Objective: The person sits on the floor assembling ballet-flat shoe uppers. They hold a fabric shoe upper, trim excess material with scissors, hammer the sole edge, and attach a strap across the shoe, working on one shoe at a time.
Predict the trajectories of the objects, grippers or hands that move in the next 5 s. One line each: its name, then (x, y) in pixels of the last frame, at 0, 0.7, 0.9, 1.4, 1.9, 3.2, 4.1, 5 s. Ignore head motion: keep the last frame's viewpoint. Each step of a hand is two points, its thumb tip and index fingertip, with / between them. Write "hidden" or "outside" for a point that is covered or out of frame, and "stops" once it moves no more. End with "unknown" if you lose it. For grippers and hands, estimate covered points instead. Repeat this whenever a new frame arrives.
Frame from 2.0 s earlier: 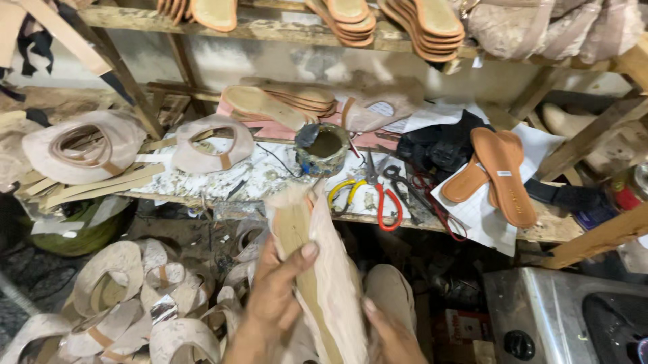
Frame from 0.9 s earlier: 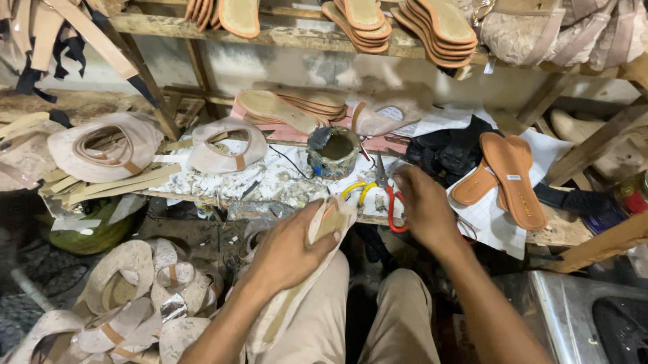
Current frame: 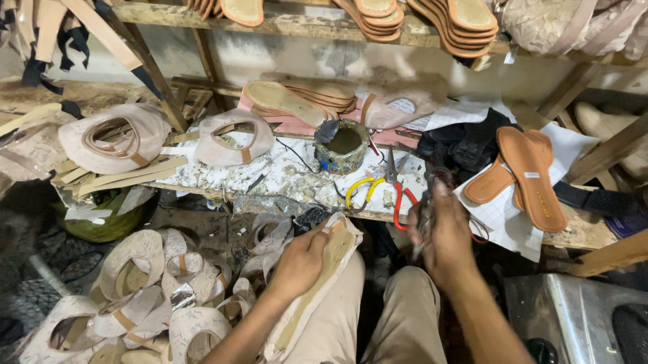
beige ballet-flat shoe on a last: (314, 285) (290, 265) (289, 265) (295, 255) (295, 264) (294, 267) (292, 278) (295, 271)
dark metal pincers: (425, 217) (360, 241) (358, 234) (343, 240) (333, 237) stops
left hand: (326, 234)/(329, 222) (328, 259)/(322, 220) (329, 257)/(326, 220) (329, 245)/(321, 211) (317, 225)/(313, 217) (320, 237)/(314, 217) (319, 239)/(313, 226) (319, 226)/(318, 224)
right hand: (433, 195)/(416, 199) (335, 245)/(336, 248) (337, 238)/(340, 251) (348, 254)/(351, 241) (341, 249)/(343, 241) (352, 252)/(342, 243) (345, 254)/(344, 249) (349, 255)/(347, 250)

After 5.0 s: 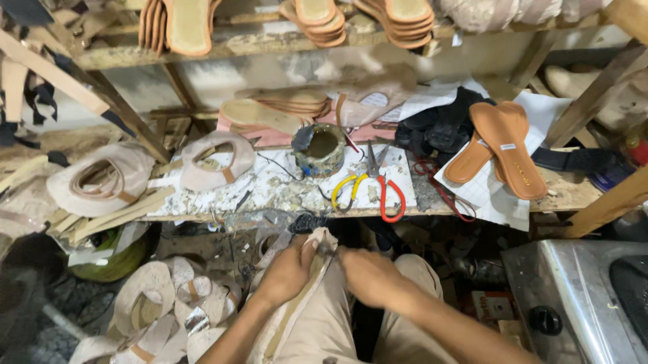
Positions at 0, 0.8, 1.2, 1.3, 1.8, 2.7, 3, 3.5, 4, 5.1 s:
beige ballet-flat shoe on a last: (297, 293) (298, 257) (330, 237) (343, 236) (347, 241) (349, 248) (393, 258) (387, 275) (334, 249) (354, 259)
dark metal pincers: (330, 251) (326, 220) (342, 197) (352, 196) (356, 210) (377, 223) (444, 243) (434, 255) (374, 219) (385, 251)
left hand: (313, 243)/(313, 240) (303, 207)/(302, 203) (319, 204)/(318, 178) (335, 205)/(329, 177) (337, 201)/(343, 183) (344, 206)/(343, 188) (401, 257)/(389, 229) (398, 273)/(388, 242) (329, 235)/(327, 215) (357, 256)/(346, 224)
right hand: (349, 268)/(347, 262) (350, 234)/(344, 222) (373, 215)/(365, 197) (384, 210)/(377, 194) (381, 226)/(374, 203) (368, 232)/(365, 226) (416, 242)/(405, 245) (413, 264)/(407, 270) (358, 233)/(355, 232) (392, 278)/(399, 261)

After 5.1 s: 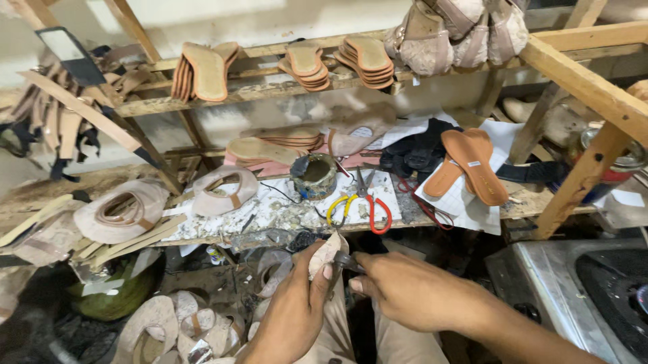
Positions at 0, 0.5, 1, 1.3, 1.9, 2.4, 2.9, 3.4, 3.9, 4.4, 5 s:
beige ballet-flat shoe on a last: (324, 271) (313, 263) (329, 261) (331, 264) (338, 272) (328, 272) (325, 278) (326, 290) (325, 289) (320, 296) (324, 295)
dark metal pincers: (349, 263) (326, 258) (357, 254) (348, 252) (361, 257) (348, 270) (339, 275) (328, 307) (321, 328) (312, 339) (316, 336)
left hand: (325, 267)/(318, 242) (311, 241)/(324, 233) (333, 253)/(332, 234) (326, 251)/(334, 232) (338, 259)/(337, 240) (328, 258)/(326, 243) (328, 257)/(336, 246) (311, 298)/(314, 281) (305, 326)/(299, 302) (299, 334)/(290, 309) (304, 326)/(300, 304)
right hand: (353, 285)/(363, 272) (348, 282)/(340, 252) (366, 277)/(372, 274) (362, 281)/(360, 263) (367, 279)/(376, 277) (370, 294)/(360, 262) (347, 308)/(343, 277) (341, 329)/(338, 305) (352, 355)/(342, 334) outside/(335, 340) (349, 355)/(336, 331)

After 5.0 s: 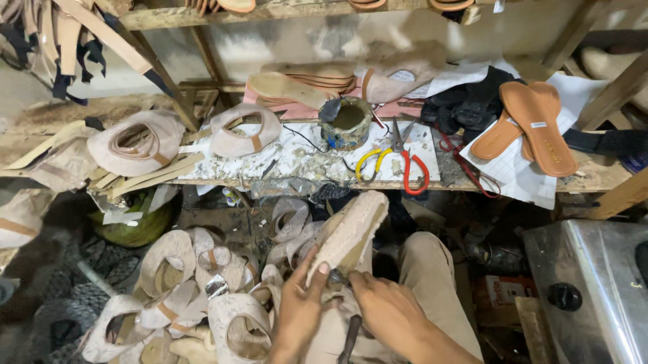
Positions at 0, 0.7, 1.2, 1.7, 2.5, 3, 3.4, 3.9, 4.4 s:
beige ballet-flat shoe on a last: (346, 241) (347, 246) (348, 240) (326, 237) (336, 246) (343, 247) (346, 230) (342, 226) (349, 233)
dark metal pincers: (339, 278) (346, 274) (405, 155) (414, 137) stops
cobbler's hammer: (349, 341) (349, 341) (349, 341) (349, 341) (349, 341) (349, 341) (349, 341) (375, 318) (499, 274)
left hand: (326, 268)/(321, 246) (325, 259)/(322, 244) (327, 261)/(323, 237) (339, 192)/(327, 165) (320, 189)/(342, 183) (301, 180)/(350, 182) (315, 146)/(356, 172) (315, 193)/(329, 177) (330, 204)/(323, 183)
right hand: (368, 299)/(356, 275) (338, 286)/(347, 302) (406, 177)/(415, 161) (352, 205)/(338, 192) (362, 212)/(344, 202) (361, 220)/(358, 201) (368, 293)/(366, 275) (374, 296)/(372, 281) (441, 296)/(416, 269)

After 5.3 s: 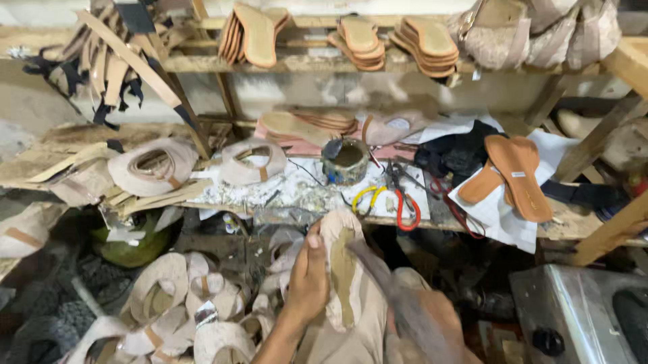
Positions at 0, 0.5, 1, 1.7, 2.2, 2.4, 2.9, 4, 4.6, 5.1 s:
beige ballet-flat shoe on a last: (342, 269) (329, 269) (328, 273) (318, 271) (328, 265) (329, 267) (328, 260) (346, 288) (336, 280) (331, 261)
cobbler's hammer: (405, 308) (449, 294) (410, 283) (375, 275) (400, 273) (380, 257) (373, 301) outside stops
left hand: (317, 239)/(332, 218) (315, 220)/(315, 226) (303, 224)/(308, 231) (310, 221)/(311, 222) (323, 203)/(320, 223) (322, 201)/(324, 217) (296, 183)/(336, 198) (291, 206)/(327, 206) (277, 221)/(309, 214) (293, 234)/(330, 229)
right hand: (373, 277)/(373, 250) (469, 308)/(430, 304) (405, 286)/(388, 287) (376, 288)/(357, 308) (399, 287)/(378, 296) (385, 259)/(366, 294) (371, 310)/(372, 294) (391, 325)/(392, 316) (355, 344)/(376, 269) (333, 332)/(362, 277)

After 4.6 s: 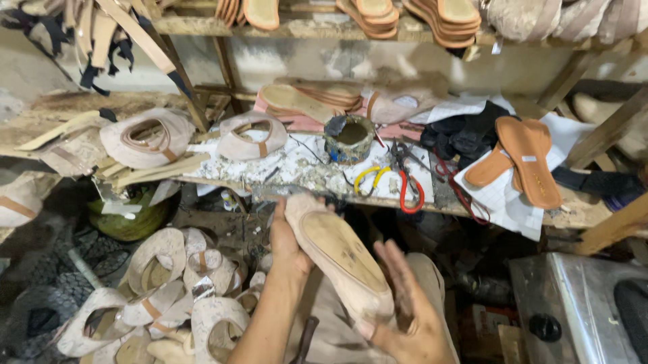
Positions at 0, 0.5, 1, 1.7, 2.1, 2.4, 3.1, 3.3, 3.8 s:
beige ballet-flat shoe on a last: (339, 258) (335, 238) (517, 283) (489, 272) (357, 252) (348, 263) (350, 254) (341, 260) (343, 238)
left hand: (280, 196)/(312, 190) (297, 210)/(335, 206) (374, 219)/(388, 211) (417, 271)/(427, 255) (351, 252)/(344, 230) (334, 259)/(324, 246) (315, 245)/(314, 232) (285, 242)/(288, 231) (173, 160)/(176, 155)
right hand: (360, 321)/(384, 246) (336, 309)/(367, 255) (519, 327)/(487, 304) (499, 328)/(493, 297) (367, 297)/(372, 261) (367, 287)/(370, 266) (342, 307)/(348, 266) (330, 303)/(333, 267) (324, 265)/(322, 245)

